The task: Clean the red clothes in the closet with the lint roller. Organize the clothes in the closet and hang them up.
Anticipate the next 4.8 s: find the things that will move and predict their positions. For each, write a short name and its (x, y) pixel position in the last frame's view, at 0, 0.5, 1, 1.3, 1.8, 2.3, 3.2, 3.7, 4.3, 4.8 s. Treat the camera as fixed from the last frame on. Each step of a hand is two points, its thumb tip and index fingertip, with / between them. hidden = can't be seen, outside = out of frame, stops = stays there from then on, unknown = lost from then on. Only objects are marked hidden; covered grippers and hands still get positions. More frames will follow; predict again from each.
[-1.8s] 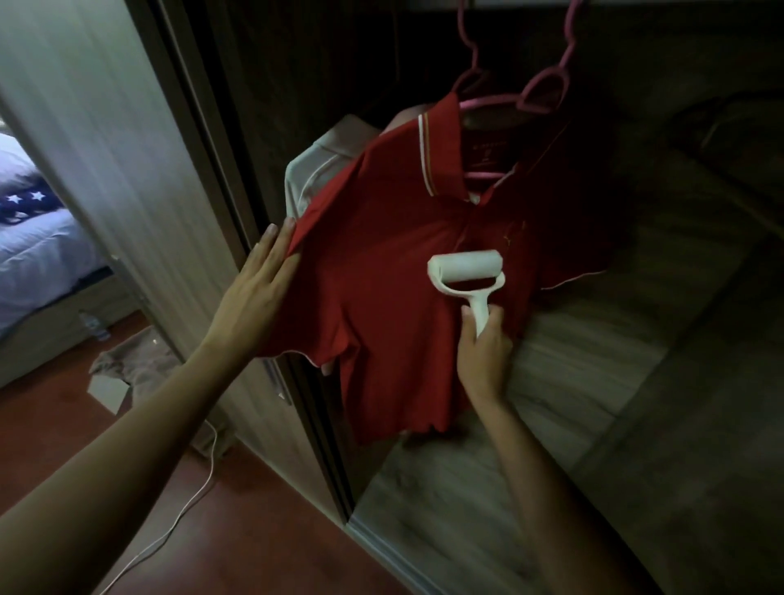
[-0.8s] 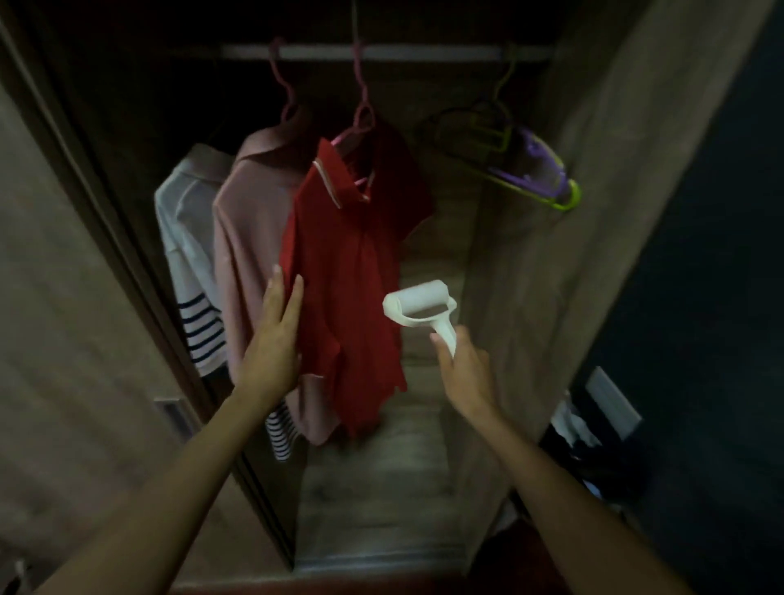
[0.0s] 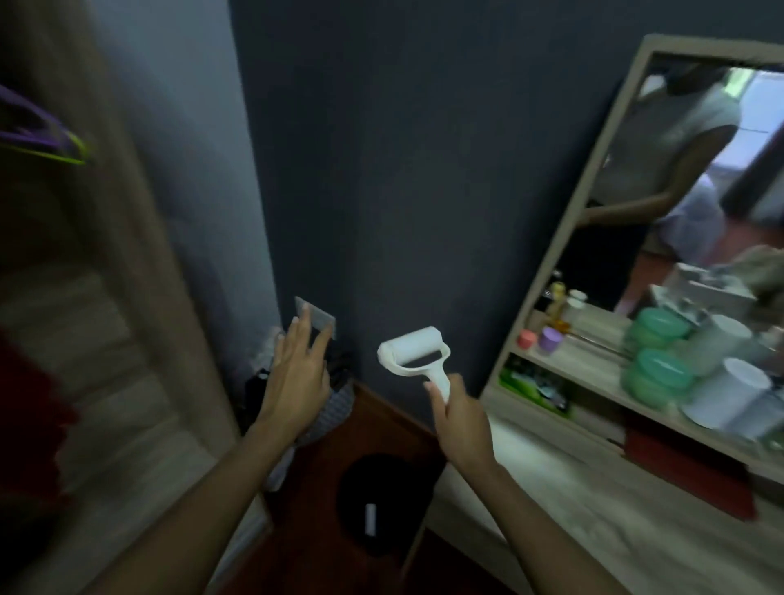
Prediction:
white lint roller: (416, 357) (562, 472) (566, 490) (576, 494) hidden hidden hidden hidden hidden hidden
left hand: (316, 366)/(324, 323) (485, 468)/(483, 431) (479, 488)/(476, 442) (435, 493)/(423, 442) (174, 518)/(138, 467) outside unknown
right hand: (428, 383)/(439, 391) (571, 496)/(580, 507) (571, 512)/(586, 502) (501, 493)/(509, 461) (248, 490)/(263, 432) outside outside outside outside outside

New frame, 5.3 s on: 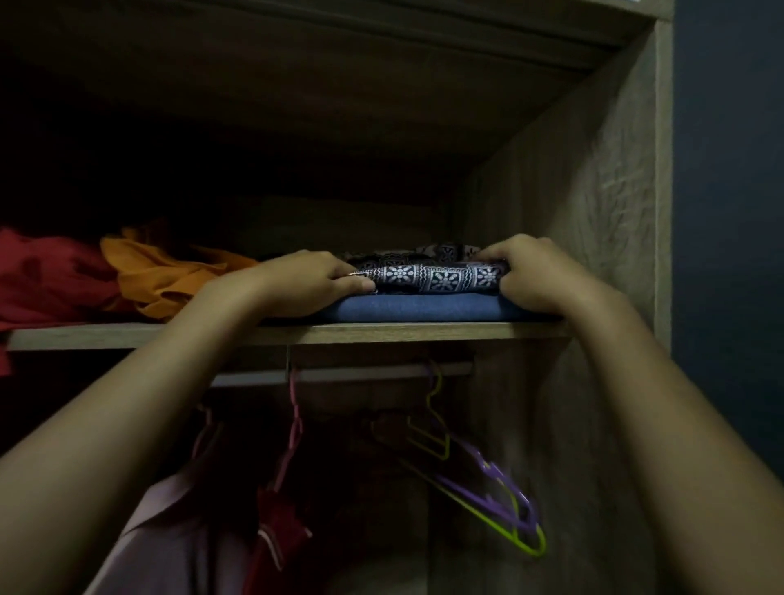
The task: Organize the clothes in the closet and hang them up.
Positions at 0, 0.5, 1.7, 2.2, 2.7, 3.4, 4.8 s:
black and white patterned garment: (423, 272) (401, 274) (402, 272) (399, 268) (395, 271) (408, 275) (408, 275)
orange shirt: (165, 272) (165, 272) (165, 272) (165, 272) (165, 272) (165, 272) outside
left hand: (379, 279)/(370, 293) (332, 268)/(341, 276) (314, 269)/(282, 282) (280, 254)/(275, 244) (281, 239)/(275, 237) (99, 280)/(95, 238) outside/(131, 593)
right hand: (503, 275)/(465, 262) (474, 287)/(485, 252) (487, 273)/(486, 271) (474, 261)/(480, 234) (485, 270)/(479, 246) (199, 254)/(219, 187) outside

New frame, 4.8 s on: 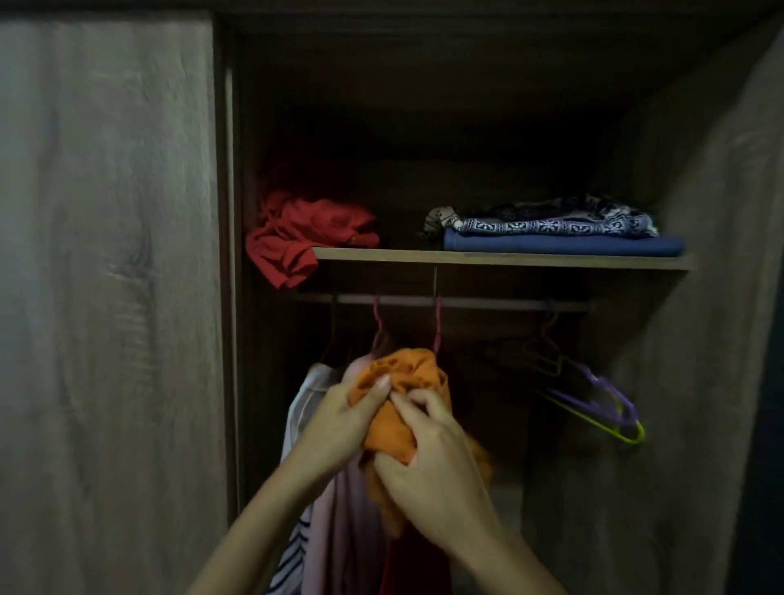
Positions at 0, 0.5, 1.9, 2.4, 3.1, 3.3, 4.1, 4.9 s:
orange shirt: (404, 405) outside outside outside outside outside (454, 523) (474, 501)
left hand: (398, 377)/(411, 370) (468, 482)/(492, 488) outside/(418, 594) (303, 521)/(333, 510) (411, 395)/(425, 410) (457, 407)/(474, 418) (421, 382)/(425, 395) (388, 370)/(396, 380)
right hand: (372, 450)/(378, 380) outside/(509, 484) (446, 474)/(411, 470) (507, 445)/(499, 445) (545, 427)/(553, 393) (464, 480)/(467, 394) (484, 379)/(474, 399) (569, 365)/(543, 358)

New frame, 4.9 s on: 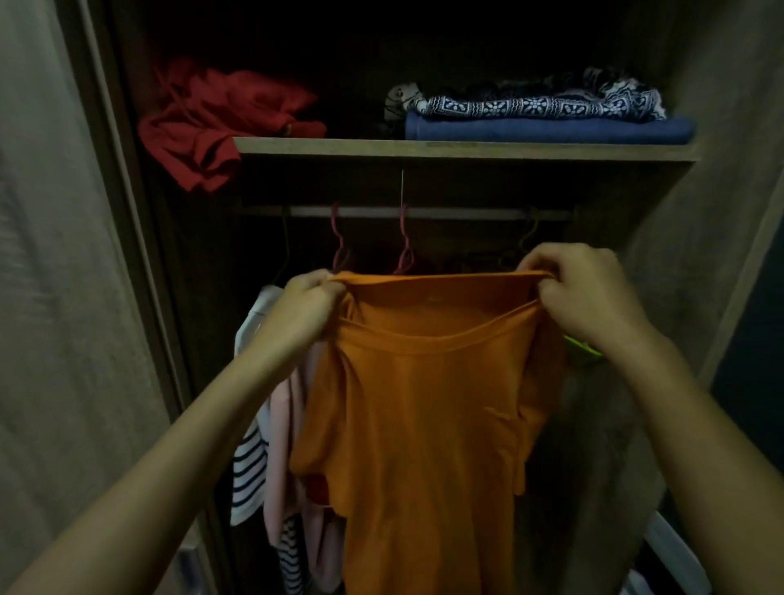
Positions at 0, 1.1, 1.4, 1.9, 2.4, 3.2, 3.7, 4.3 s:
orange shirt: (429, 423) (354, 377) (365, 378) (347, 406) (317, 443) (288, 508) (312, 491) (369, 472)
purple hanger: hidden hidden (531, 309) (506, 315) (473, 338) (412, 360) (421, 257) (420, 371)
left hand: (339, 289)/(347, 300) (351, 265)/(342, 293) (353, 266)/(344, 296) (346, 266)/(338, 299) (325, 282)/(315, 315) (302, 366)/(309, 373) (320, 353)/(334, 360) (269, 332)/(287, 329)
right hand: (542, 277)/(514, 270) (540, 266)/(537, 265) (508, 256)/(513, 261) (474, 279)/(468, 272) (451, 308)/(431, 295) (437, 303)/(445, 329) (453, 286)/(430, 322) (397, 371)/(411, 386)

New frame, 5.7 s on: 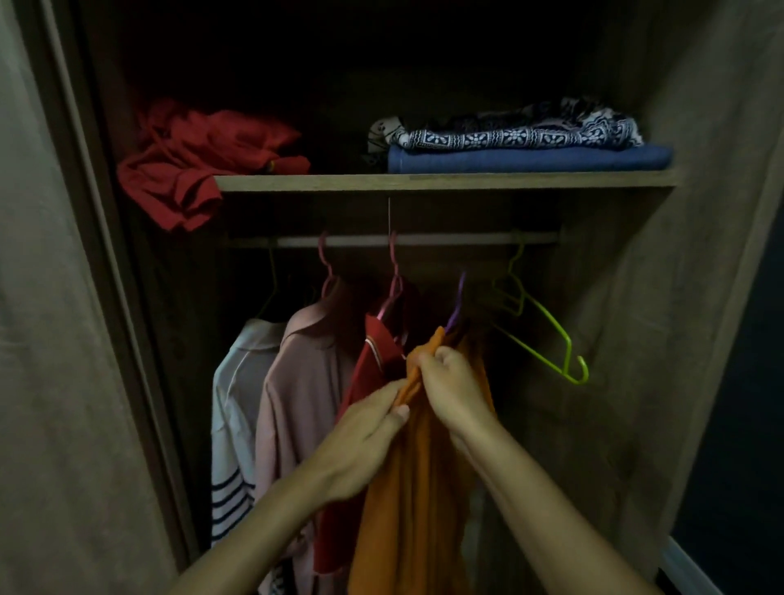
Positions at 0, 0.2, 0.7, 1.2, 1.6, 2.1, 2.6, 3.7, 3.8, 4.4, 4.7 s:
orange shirt: (419, 478) (452, 446) (440, 425) (426, 455) (382, 402) stops
purple hanger: (453, 319) (448, 262) (431, 265) (430, 266) hidden hidden hidden hidden hidden hidden hidden
red polo shirt with yellow and blue trim: (202, 157) (202, 157) (202, 157) (202, 157) (202, 157) (216, 142) (194, 165) (357, 505) (356, 501) (332, 509) (345, 491)
left hand: (406, 399)/(431, 386) (394, 350)/(388, 314) (384, 377)/(371, 334) (352, 454)/(365, 402) (330, 359)/(302, 303) (264, 155)/(228, 117) (240, 131)/(234, 157) (350, 443)/(349, 396) (327, 425)/(336, 419) (336, 346)/(351, 337) (272, 388)/(297, 366)
right hand: (414, 349)/(408, 370) (437, 283)/(427, 305) (427, 303)/(421, 319) (445, 484)/(430, 495) (400, 344)/(424, 285) (258, 169)/(258, 135) (269, 172)/(272, 190) (362, 310)/(399, 345) (388, 287)/(416, 326) (329, 390)/(356, 366) (432, 317)/(414, 297)

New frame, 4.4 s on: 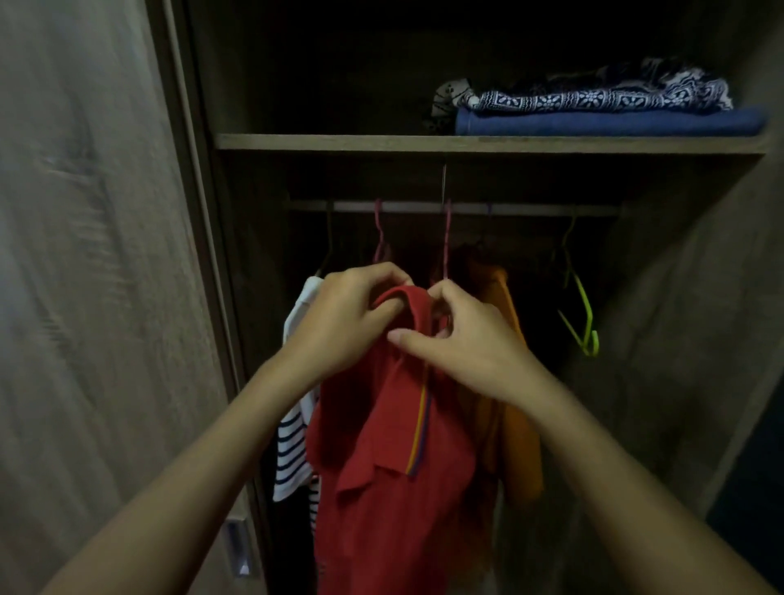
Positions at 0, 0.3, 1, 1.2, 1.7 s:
red polo shirt with yellow and blue trim: (392, 442) (405, 428) (394, 429) (378, 414) (374, 403)
left hand: (401, 299)/(416, 291) (341, 333)/(361, 317) (389, 257)/(383, 273) (399, 251)/(391, 272) (400, 295)/(371, 303)
right hand: (395, 337)/(418, 319) (498, 275)/(480, 256) (540, 276)/(546, 269) (548, 273)/(574, 259) (548, 247)/(558, 256)

